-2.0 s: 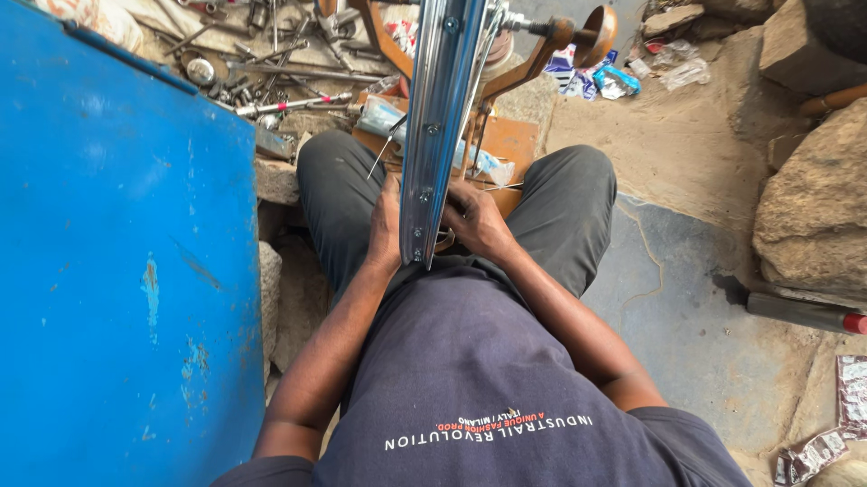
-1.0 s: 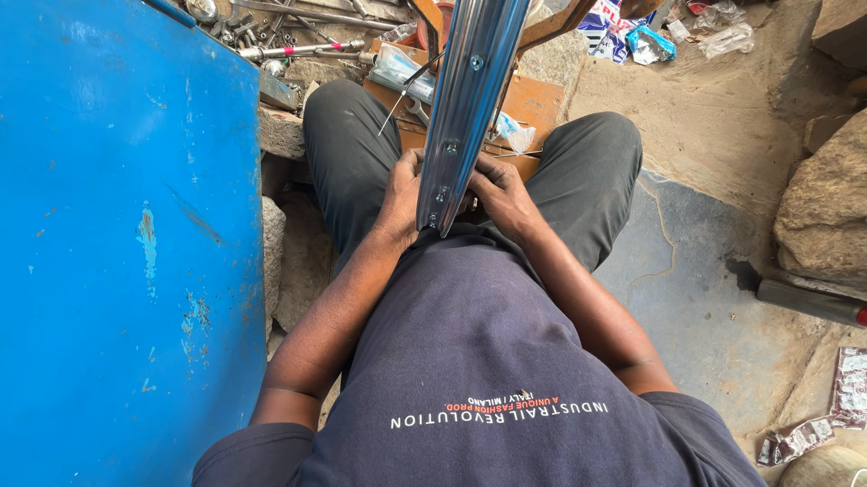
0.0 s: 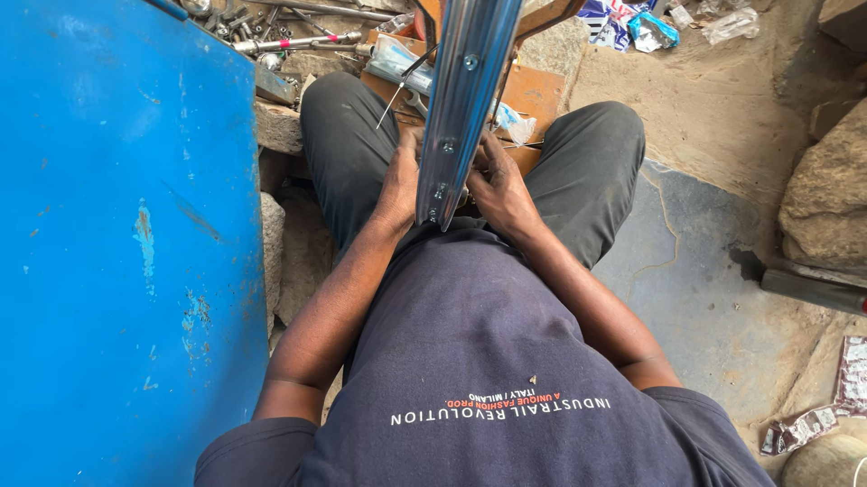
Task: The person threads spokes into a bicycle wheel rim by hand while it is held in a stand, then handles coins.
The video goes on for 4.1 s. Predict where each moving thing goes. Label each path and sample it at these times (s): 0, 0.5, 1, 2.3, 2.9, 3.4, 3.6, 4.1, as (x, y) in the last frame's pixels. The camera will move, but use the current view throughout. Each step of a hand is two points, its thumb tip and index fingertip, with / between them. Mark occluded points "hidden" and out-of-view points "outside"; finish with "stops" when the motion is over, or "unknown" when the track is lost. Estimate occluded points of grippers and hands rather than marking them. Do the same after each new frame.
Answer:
right hand: (465, 165)/(469, 129) (459, 163)/(461, 131) (460, 169)/(460, 127) (459, 168)/(454, 151) (455, 157)/(451, 145) (462, 169)/(460, 145) (457, 163)/(453, 151) (450, 153)/(451, 139)

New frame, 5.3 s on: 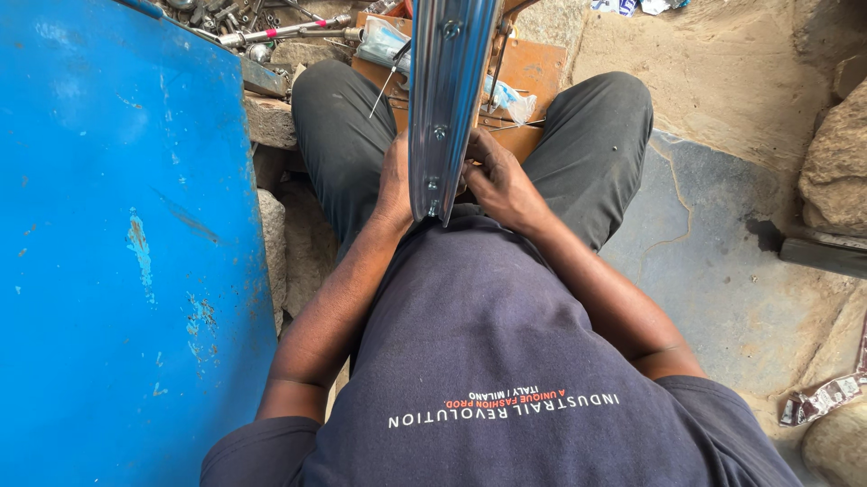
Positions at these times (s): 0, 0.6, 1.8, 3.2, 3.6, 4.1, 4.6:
chrome spoked bicycle wheel: (448, 89) (438, 82) (417, 56) (395, 78) (399, 80) (398, 83) (405, 88)
small round metal spoke key: hidden hidden (444, 156) (444, 156) (450, 133) (451, 151) (467, 127)
left hand: (458, 151)/(449, 142) (458, 154)/(438, 151) (439, 136)/(438, 161) (430, 124)/(427, 128) (417, 133)/(427, 149) (430, 129)/(445, 159) (398, 153)/(410, 150)
right hand: (462, 160)/(455, 129) (453, 152)/(457, 142) (447, 154)/(447, 141) (457, 151)/(447, 141) (453, 144)/(447, 127) (446, 156)/(451, 139) (473, 131)/(472, 111)

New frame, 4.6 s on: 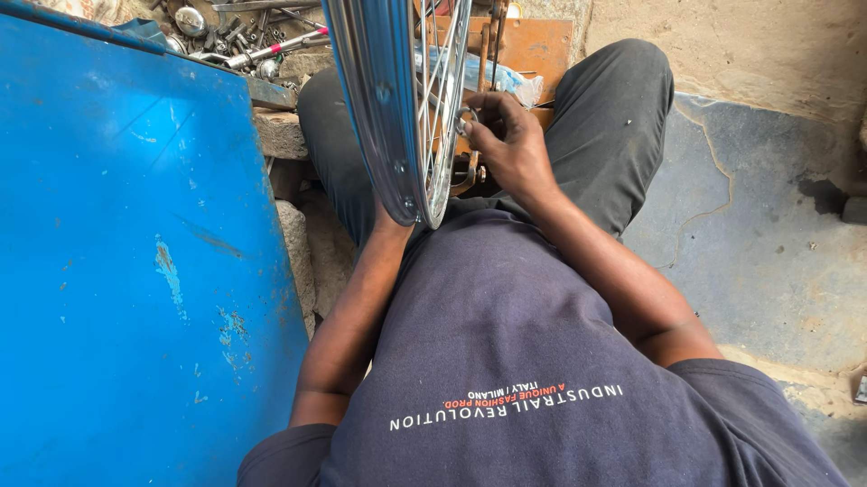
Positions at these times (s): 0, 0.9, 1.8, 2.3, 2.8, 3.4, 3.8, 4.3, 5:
small round metal spoke key: (465, 120) (450, 157) (448, 159) (448, 162) (446, 165) (449, 160) (451, 164) (447, 159) (448, 153)
left hand: (404, 154)/(416, 149) (435, 149)/(439, 154) (440, 152)/(436, 158) (435, 152)/(436, 150) (438, 153)/(436, 146) (439, 153)/(437, 153) (437, 154)/(434, 144) (432, 165)/(429, 157) (437, 158)/(435, 154)
right hand: (470, 123)/(468, 104) (452, 164)/(455, 132) (462, 154)/(456, 142) (462, 158)/(457, 137) (468, 160)/(459, 133) (453, 171)/(459, 142) (465, 158)/(463, 132) (450, 159)/(458, 153) (452, 155)/(452, 151)

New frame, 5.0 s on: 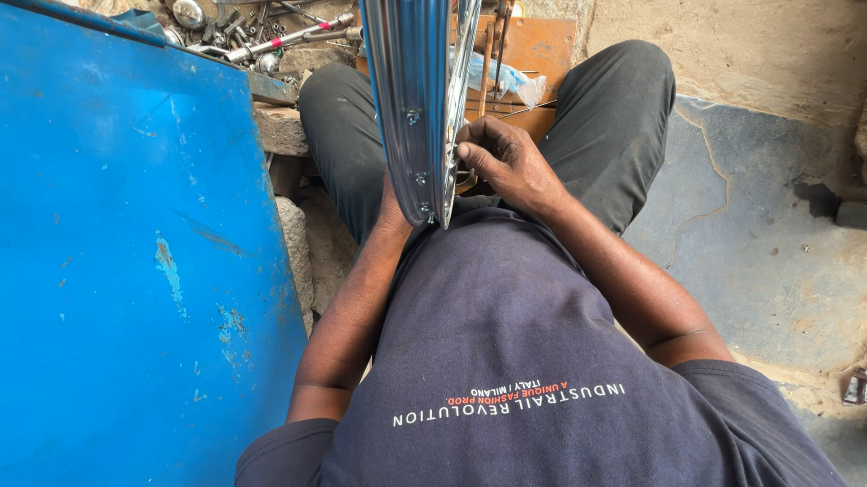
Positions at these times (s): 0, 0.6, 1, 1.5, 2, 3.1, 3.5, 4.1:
chrome spoked bicycle wheel: (420, 89) (419, 89) (417, 89) (419, 89) (410, 88) (416, 83) (408, 82) (403, 83)
small round metal spoke key: (455, 150) (454, 155) (456, 157) (458, 159) (455, 157) (489, 125) (466, 142) (460, 152)
left hand: (443, 155)/(440, 151) (438, 146)/(439, 150) (442, 149)/(440, 150) (449, 144)/(440, 153) (439, 148)/(437, 159) (454, 117)/(457, 97) (437, 121)/(455, 104) (451, 134)/(447, 150)
right hand: (459, 152)/(459, 149) (473, 151)/(467, 134) (470, 163)/(460, 140) (468, 160)/(454, 140) (470, 154)/(462, 144) (493, 118)/(491, 105) (469, 147)/(466, 130) (473, 149)/(465, 138)

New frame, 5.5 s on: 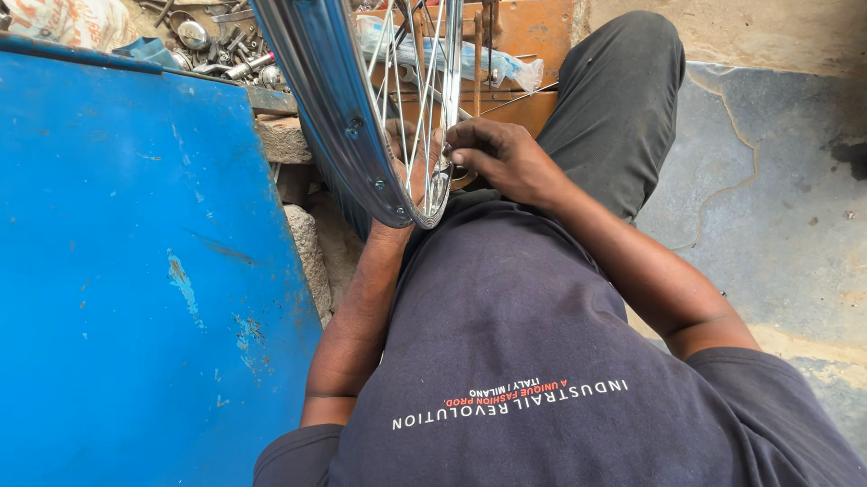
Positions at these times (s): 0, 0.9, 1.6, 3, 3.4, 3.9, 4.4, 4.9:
chrome spoked bicycle wheel: (373, 89) (369, 91) (363, 90) (355, 85) (361, 83) (363, 89) (372, 88) (371, 89)
small round metal spoke key: (444, 154) (440, 154) (447, 158) (454, 139) (443, 144) (448, 154) stops
left hand: (435, 131)/(420, 133) (429, 132)/(434, 150) (455, 138)/(402, 124) (425, 123)/(430, 131) (429, 121)/(430, 149) (418, 134)/(435, 142) (446, 137)/(426, 144) (431, 125)/(437, 144)
right hand: (455, 157)/(446, 145) (445, 147)/(453, 134) (456, 161)/(451, 128) (463, 138)/(461, 118) (449, 149)/(441, 127) (459, 154)/(455, 132) (450, 159)/(445, 138) (469, 154)/(455, 120)

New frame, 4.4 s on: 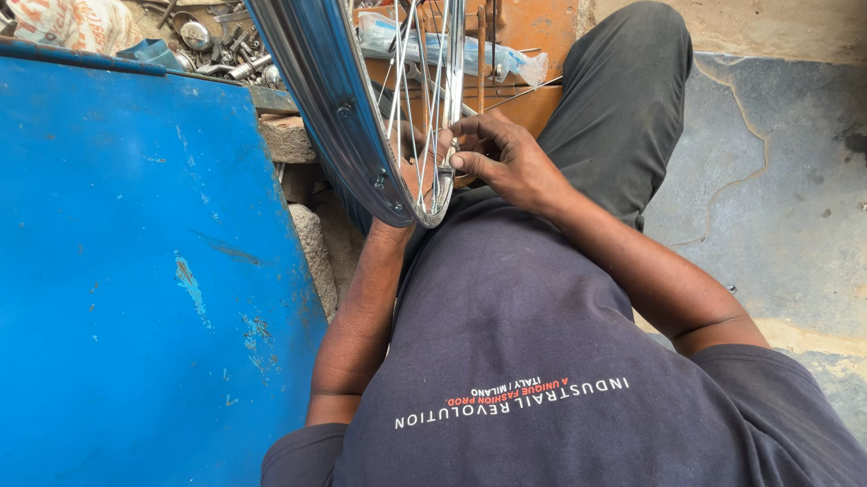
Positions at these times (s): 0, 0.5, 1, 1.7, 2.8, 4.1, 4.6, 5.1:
chrome spoked bicycle wheel: (370, 89) (368, 90) (375, 91) (371, 94) (375, 77) (396, 83) stops
left hand: (445, 136)/(425, 144) (430, 125)/(436, 144) (429, 130)/(439, 137) (435, 127)/(425, 137) (445, 130)/(445, 134) (437, 145)/(443, 151) (440, 138)/(440, 146) (442, 141)/(435, 162)
right hand: (450, 159)/(444, 138) (468, 153)/(453, 119) (473, 146)/(454, 123) (457, 154)/(457, 124) (466, 153)/(450, 114) (450, 147)/(456, 135) (458, 141)/(449, 135) (452, 169)/(442, 139)

